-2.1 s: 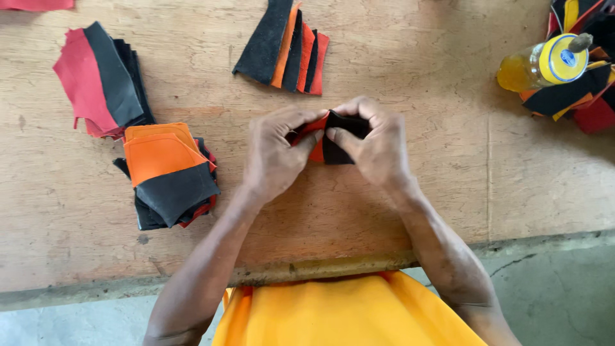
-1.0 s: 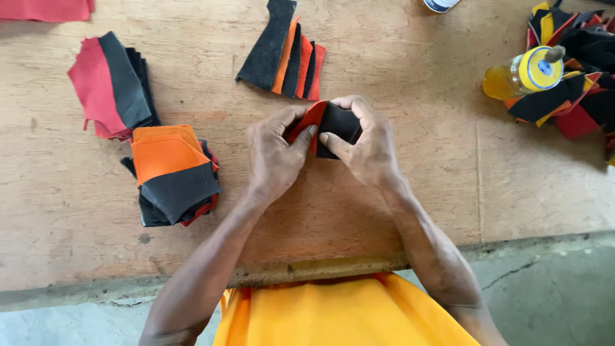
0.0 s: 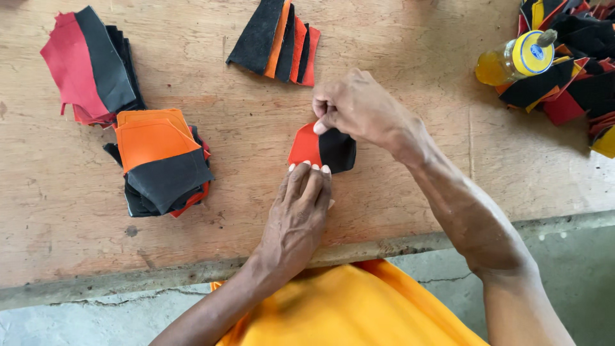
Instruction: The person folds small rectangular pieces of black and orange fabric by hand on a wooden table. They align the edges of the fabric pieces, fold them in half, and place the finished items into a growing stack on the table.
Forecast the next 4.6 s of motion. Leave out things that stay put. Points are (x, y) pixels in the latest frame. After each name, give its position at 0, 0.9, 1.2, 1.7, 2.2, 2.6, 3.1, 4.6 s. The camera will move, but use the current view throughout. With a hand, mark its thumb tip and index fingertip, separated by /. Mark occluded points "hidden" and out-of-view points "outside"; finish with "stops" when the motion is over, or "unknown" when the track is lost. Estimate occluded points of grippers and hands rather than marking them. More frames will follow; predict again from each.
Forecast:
joined black and red-orange fabric panel: (323, 148) (322, 143) (323, 147) (322, 154) (328, 154) (329, 151) (325, 154) (331, 163)
left hand: (327, 204)/(324, 168) (324, 200)/(323, 166) (326, 200)/(325, 168) (306, 164)/(307, 123) (315, 166)/(312, 129) (313, 165)/(308, 129) (312, 166)/(309, 129) (313, 220)/(324, 185)
right hand: (318, 122)/(328, 118) (312, 134)/(330, 103) (312, 119)/(324, 93) (350, 142)/(328, 130) (367, 170)/(332, 139) (362, 179)/(324, 154) (363, 165)/(326, 131) (322, 150)/(333, 129)

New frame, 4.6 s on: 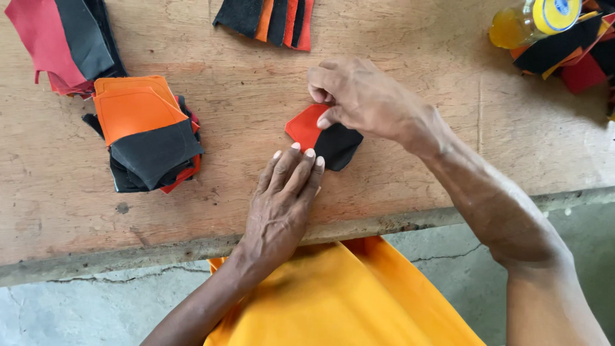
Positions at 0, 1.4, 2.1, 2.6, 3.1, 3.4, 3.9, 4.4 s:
joined black and red-orange fabric panel: (324, 136) (321, 135) (325, 148) (314, 142) (350, 112) (231, 92) (139, 105) (137, 113)
left hand: (306, 196)/(317, 159) (317, 184)/(319, 157) (333, 145)/(311, 111) (314, 137)/(296, 103) (282, 147)/(287, 124) (285, 151)/(283, 145) (280, 155)/(281, 144) (280, 120)/(280, 96)
right hand: (315, 121)/(326, 98) (324, 114)/(346, 92) (338, 132)/(334, 119) (381, 81)/(372, 72) (362, 110)/(366, 104) (251, 109)/(255, 52) (140, 115)/(125, 66) (309, 7)/outside

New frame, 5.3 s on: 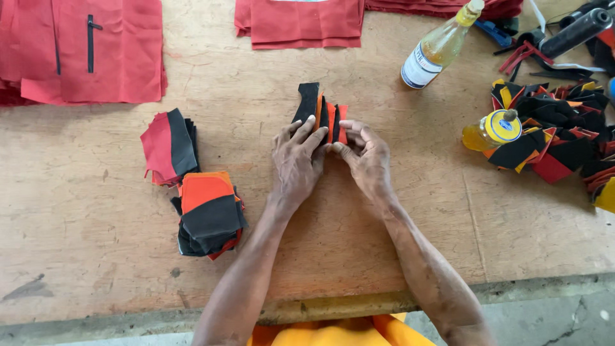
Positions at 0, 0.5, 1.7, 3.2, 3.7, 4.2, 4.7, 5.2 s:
small black fabric piece: (335, 125) (336, 130) (324, 153) (320, 178) (323, 182) (323, 183) (323, 188) (323, 190)
small red-orange fabric piece: (343, 124) (347, 124) (327, 174) (355, 174) (351, 185) stops
left hand: (325, 146)/(324, 125) (321, 138)/(328, 113) (317, 154)/(325, 150) (325, 168)/(324, 153) (319, 168)/(325, 158) (323, 172)/(327, 163) stops
right hand: (334, 145)/(341, 122) (346, 145)/(347, 125) (335, 181)/(322, 154) (354, 164)/(354, 152) (346, 169)/(345, 162) stops

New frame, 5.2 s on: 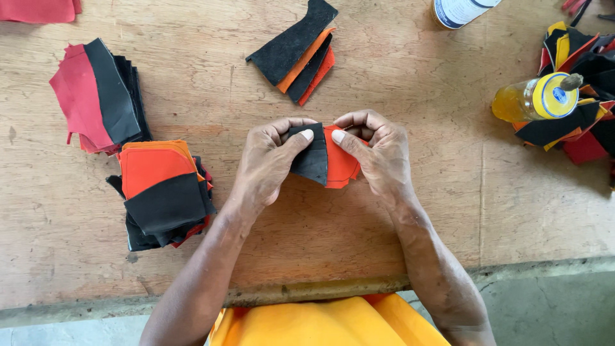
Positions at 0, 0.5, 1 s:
left hand: (309, 133)/(317, 124) (312, 137)/(318, 128) (317, 143)/(319, 129)

